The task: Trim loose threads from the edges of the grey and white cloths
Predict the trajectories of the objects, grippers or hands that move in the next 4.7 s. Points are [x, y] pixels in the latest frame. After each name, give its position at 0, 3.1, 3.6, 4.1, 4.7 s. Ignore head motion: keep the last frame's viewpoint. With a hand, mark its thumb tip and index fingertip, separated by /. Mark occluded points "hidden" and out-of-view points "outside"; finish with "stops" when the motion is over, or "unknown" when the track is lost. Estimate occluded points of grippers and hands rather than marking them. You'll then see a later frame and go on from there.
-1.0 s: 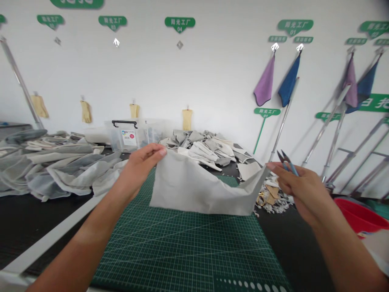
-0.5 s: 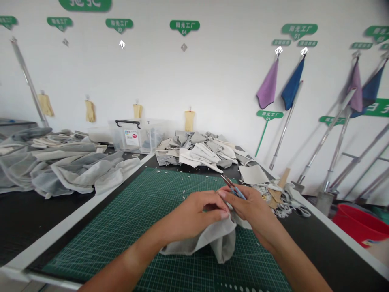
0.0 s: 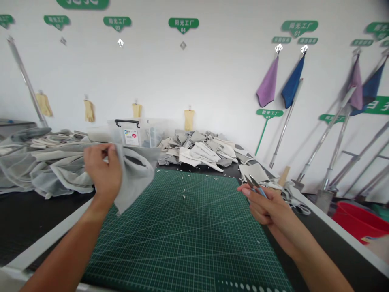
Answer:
grey cloth: [134, 174] hidden [89, 165] [84, 172] [84, 172]
blue thread snips: [256, 187] [222, 191] [223, 195] [223, 195] [224, 191]
right hand: [244, 188]/[239, 189] [217, 189]/[222, 204] [217, 193]/[222, 207] [217, 193]/[222, 206] [220, 188]/[225, 201]

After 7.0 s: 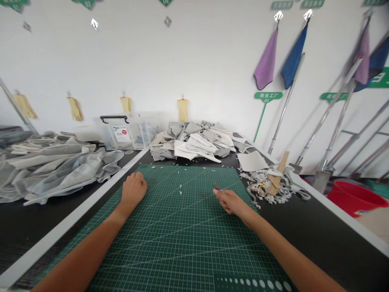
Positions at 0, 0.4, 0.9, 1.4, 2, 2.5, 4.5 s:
blue thread snips: [218, 191] [221, 191] [221, 183] [194, 160] [189, 154] [196, 112] [270, 123]
white cloth: [195, 148] [195, 148] [195, 148] [195, 148] [193, 147] [186, 137] [185, 219]
left hand: [143, 180]/[142, 181] [143, 179]/[143, 180] [142, 179]/[142, 180] [146, 179]/[147, 179] [148, 178]/[150, 178] [150, 179]/[152, 178] [152, 160]/[156, 161]
right hand: [214, 190]/[222, 200] [215, 189]/[223, 200] [214, 183]/[220, 191] [190, 164]/[193, 162] [190, 153]/[191, 153] [193, 114]/[195, 116] [250, 137]/[255, 139]

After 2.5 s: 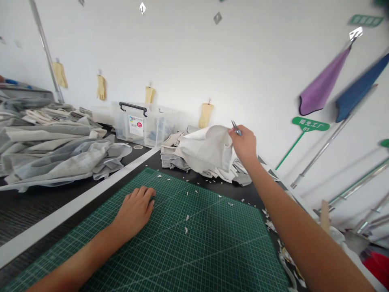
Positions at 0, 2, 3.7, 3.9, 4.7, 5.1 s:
blue thread snips: [236, 129] hidden outside outside [193, 208] [185, 214]
white cloth: [208, 152] outside outside [204, 291] outside outside
left hand: [152, 200]/[155, 197] [182, 281]/[179, 236] [152, 213]/[151, 212] [167, 203]/[165, 201] [175, 211]/[177, 210] [176, 214]/[178, 212]

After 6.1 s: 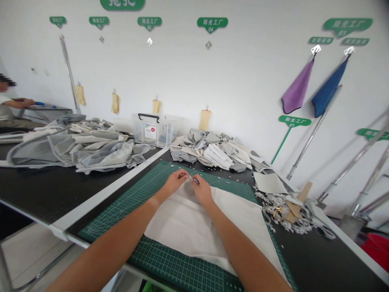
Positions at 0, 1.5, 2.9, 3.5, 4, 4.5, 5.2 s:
blue thread snips: [194, 180] [195, 181] [194, 180] [193, 181] [192, 179] [197, 175] [240, 198]
white cloth: [198, 225] [198, 225] [196, 226] [196, 226] [197, 225] [198, 224] [196, 209]
left hand: [188, 176]/[188, 176] [189, 178]/[190, 180] [189, 177]/[191, 177] [189, 178]/[190, 179] [189, 177]/[190, 179] [178, 179]/[180, 176] [162, 175]/[165, 170]
right hand: [193, 179]/[192, 181] [193, 179]/[192, 181] [192, 178]/[191, 181] [191, 179]/[190, 182] [194, 178]/[192, 183] [197, 173]/[196, 178] [234, 197]/[234, 203]

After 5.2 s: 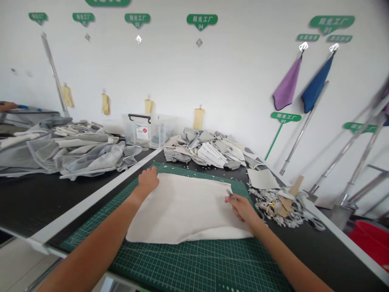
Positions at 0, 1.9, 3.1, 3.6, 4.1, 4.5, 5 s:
blue thread snips: [232, 196] [239, 203] [244, 196] [243, 197] [239, 195] stops
white cloth: [190, 209] [188, 217] [182, 210] stops
left hand: [154, 176]/[156, 171] [254, 194]/[251, 192] [234, 194]/[235, 194] stops
right hand: [226, 195]/[227, 201] [230, 198]/[229, 202] [239, 195]/[238, 195] [238, 194]/[238, 196] [239, 194]/[237, 198] [239, 195]/[238, 201] [238, 196]/[238, 202]

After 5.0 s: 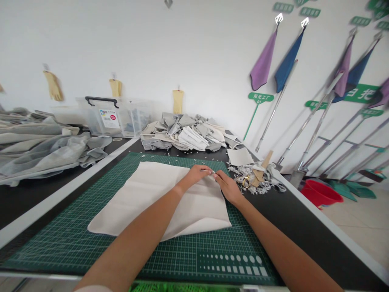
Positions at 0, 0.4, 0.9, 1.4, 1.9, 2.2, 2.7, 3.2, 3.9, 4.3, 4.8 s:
blue thread snips: [217, 175] [217, 175] [218, 176] [218, 176] [218, 176] [218, 176] [218, 175] [220, 177] [216, 181] [222, 176] [263, 152]
white cloth: [162, 196] [162, 196] [162, 196] [162, 196] [162, 197] [162, 197] [162, 197] [162, 197] [158, 187] [173, 168] [174, 153]
left hand: [211, 172]/[213, 173] [213, 172]/[214, 173] [212, 172]/[213, 173] [212, 172]/[213, 172] [211, 171]/[213, 172] [212, 171]/[213, 172] [212, 172]/[213, 173] [212, 170]/[213, 172] [198, 147]/[200, 149] [187, 117]/[190, 122] [132, 55]/[142, 73]
right hand: [216, 175]/[217, 181] [218, 172]/[220, 181] [216, 175]/[216, 180] [216, 174]/[216, 179] [216, 175]/[215, 180] [216, 175]/[216, 179] [216, 175]/[216, 180] [214, 176]/[217, 180] [211, 182]/[215, 188] [217, 177]/[219, 184] [250, 149]/[250, 153]

